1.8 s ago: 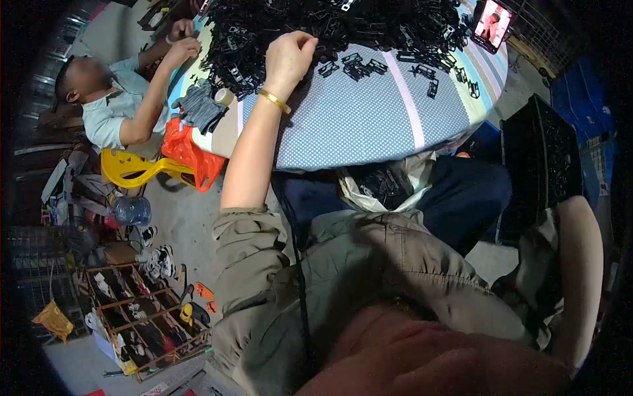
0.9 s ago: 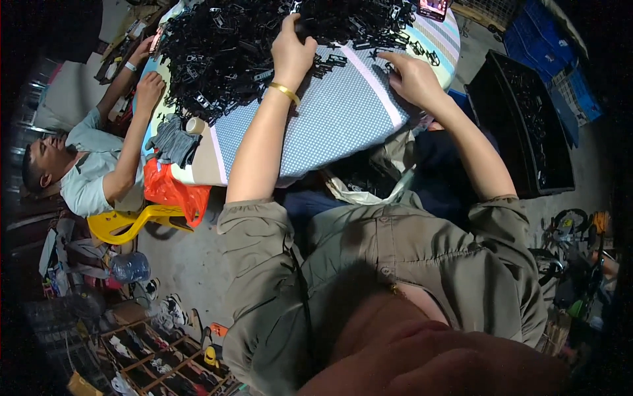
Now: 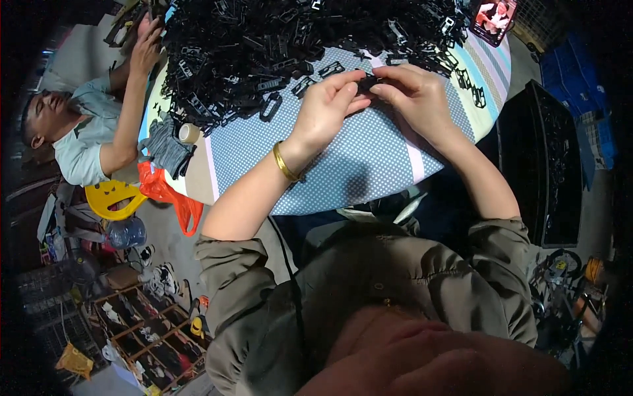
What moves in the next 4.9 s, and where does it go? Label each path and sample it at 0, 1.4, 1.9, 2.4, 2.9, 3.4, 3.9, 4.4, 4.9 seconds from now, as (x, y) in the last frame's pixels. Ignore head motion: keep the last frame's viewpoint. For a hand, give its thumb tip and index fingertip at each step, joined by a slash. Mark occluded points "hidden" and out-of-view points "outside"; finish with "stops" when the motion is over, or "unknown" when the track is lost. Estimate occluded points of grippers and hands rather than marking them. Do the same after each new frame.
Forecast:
black plastic clip assembly: (365, 84) (373, 99) (359, 80) (360, 92) (366, 100) (364, 150) stops
black plastic clip assembly: hidden hidden hidden hidden hidden hidden (311, 56) (306, 83) (306, 60)
left hand: (351, 82)/(360, 75) (366, 92)/(373, 87) (342, 74)/(359, 71) (360, 88)/(361, 74) (381, 111)/(383, 92) (383, 125)/(381, 115) (322, 80)/(308, 31) (317, 76)/(317, 72) (288, 64)/(297, 52)
right hand: (379, 89)/(378, 74) (396, 69)/(392, 58) (384, 84)/(376, 63) (384, 99)/(376, 78) (391, 79)/(380, 74) (338, 36)/(331, 21) (325, 53)/(312, 39) (325, 42)/(314, 29) (323, 59)/(318, 43)

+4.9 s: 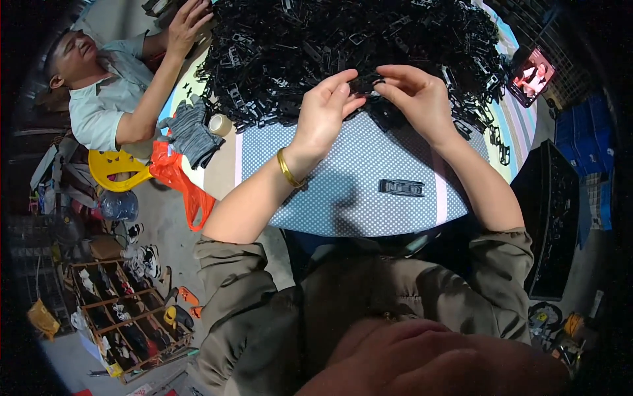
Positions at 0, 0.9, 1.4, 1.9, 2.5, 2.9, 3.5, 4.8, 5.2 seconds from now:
black plastic clip assembly: (362, 84) (362, 84) (386, 104) (401, 147) (370, 86) (369, 91) (366, 94) (374, 90) (403, 173)
left hand: (344, 83)/(353, 73) (354, 86)/(352, 67) (374, 101)/(381, 88) (401, 150)/(410, 139) (349, 84)/(361, 75) (353, 90)/(363, 79) (350, 92)/(357, 80) (369, 94)/(370, 68) (402, 176)/(408, 164)
right hand: (380, 88)/(378, 71) (378, 85)/(381, 65) (399, 59)/(387, 69) (339, 26)/(335, 21) (380, 76)/(380, 71) (379, 86)/(383, 80) (373, 92)/(378, 86) (385, 97)/(375, 80) (411, 78)/(416, 72)

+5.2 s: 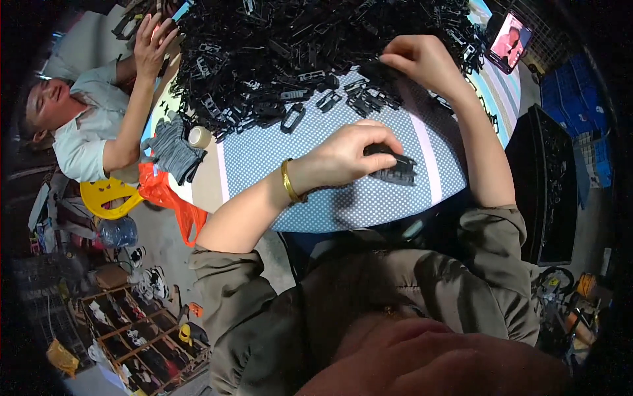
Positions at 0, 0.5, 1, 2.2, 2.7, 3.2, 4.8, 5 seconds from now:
black plastic clip assembly: hidden hidden (302, 71) (338, 75) (342, 76) (331, 83) (370, 117) (364, 114)
left hand: (389, 160)/(394, 147) (328, 88)/(339, 69) (296, 71)/(303, 59) (332, 85)/(337, 68) (326, 79)/(331, 67) (333, 83)/(335, 68) (357, 107)/(367, 106) (354, 105)/(362, 103)
right hand: (384, 58)/(389, 52) (379, 67)/(374, 55) (352, 91)/(346, 79) (352, 80)/(346, 59) (354, 82)/(350, 61) (348, 90)/(340, 68) (366, 88)/(353, 72) (369, 74)/(349, 45)

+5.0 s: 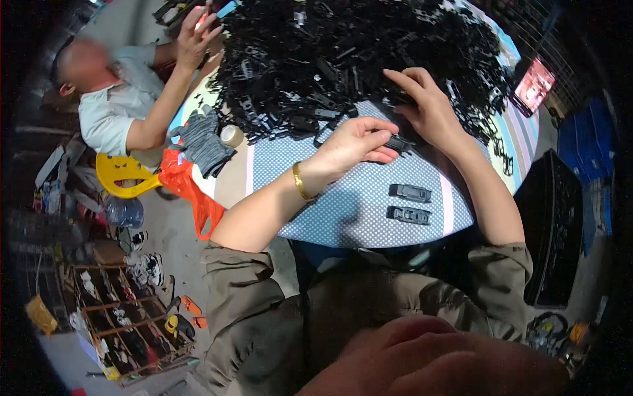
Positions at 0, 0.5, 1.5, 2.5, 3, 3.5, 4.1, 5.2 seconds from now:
black plastic clip assembly: (394, 143) (395, 137) (375, 103) (390, 149) (397, 176) (404, 170) stops
left hand: (386, 133)/(393, 132) (385, 126)/(392, 125) (360, 105)/(364, 89) (395, 165)/(411, 140) (402, 191)/(413, 173) (405, 181)/(411, 154) (385, 121)/(383, 104) (385, 150)/(389, 136)
right hand: (404, 105)/(390, 75) (406, 98)/(400, 85) (394, 101)/(397, 103) (411, 242)/(394, 197) (400, 263)/(428, 241) (434, 94)/(444, 88) (424, 83)/(435, 85) (411, 101)/(410, 94)

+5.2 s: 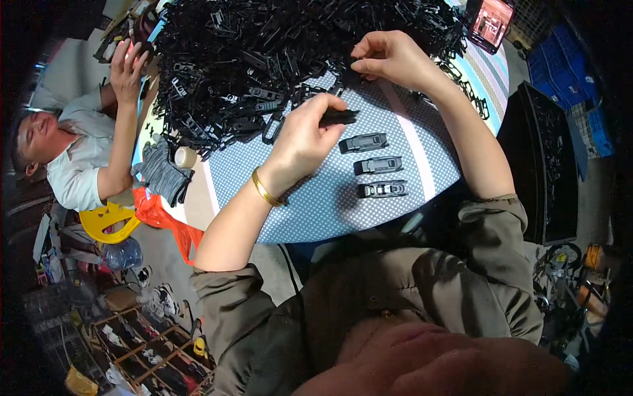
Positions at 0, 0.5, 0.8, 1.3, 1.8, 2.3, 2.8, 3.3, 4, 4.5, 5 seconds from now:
black plastic clip assembly: (336, 117) (310, 91) (307, 80) (313, 82) (313, 82) (317, 78) (309, 82) (349, 110) (314, 87) (320, 85) (314, 86)
left hand: (337, 126)/(337, 110) (310, 100)/(306, 83) (306, 84)/(303, 67) (285, 75)/(312, 75) (286, 78)/(305, 70) (303, 86)/(308, 74) (306, 86)/(302, 65) (347, 114)/(350, 96) (314, 90)/(328, 83) (304, 89)/(310, 74) (311, 90)/(307, 64)
right hand: (352, 66)/(350, 59) (334, 72)/(332, 75) (333, 65)/(333, 69) (331, 81)/(337, 75) (327, 81)/(335, 78) (330, 83)/(338, 78) (327, 85)/(322, 71) (270, 39)/(269, 34) (329, 88)/(312, 73) (343, 93)/(324, 75) (332, 94)/(323, 82)

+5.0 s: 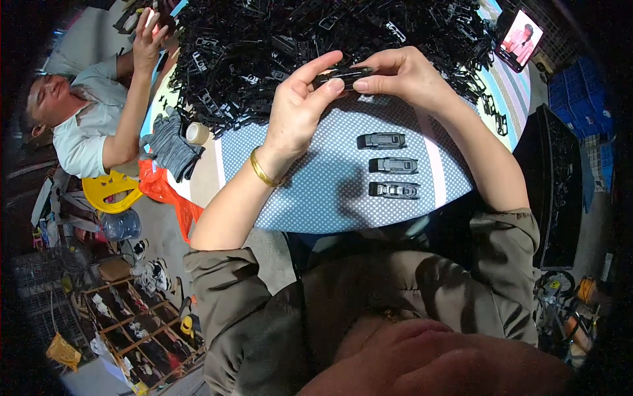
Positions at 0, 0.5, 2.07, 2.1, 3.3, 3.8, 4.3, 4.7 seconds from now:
black plastic clip assembly: (342, 77) (393, 149) (397, 153) stops
black plastic clip assembly: hidden hidden (346, 77) (345, 76) (345, 71) (339, 80) (372, 104) (372, 98)
left hand: (339, 80)/(337, 55) (387, 145)/(400, 125) (330, 76)/(343, 68) (329, 76)/(343, 68) (327, 76)/(332, 62) (335, 80)/(327, 59) (370, 106)/(373, 88) (364, 96)/(371, 84)
right hand: (359, 88)/(351, 75) (386, 25)/(384, 13) (369, 62)/(363, 44) (367, 67)/(361, 49) (360, 68)/(366, 67) (350, 83)/(371, 82) (375, 21)/(367, 9) (349, 1)/outside

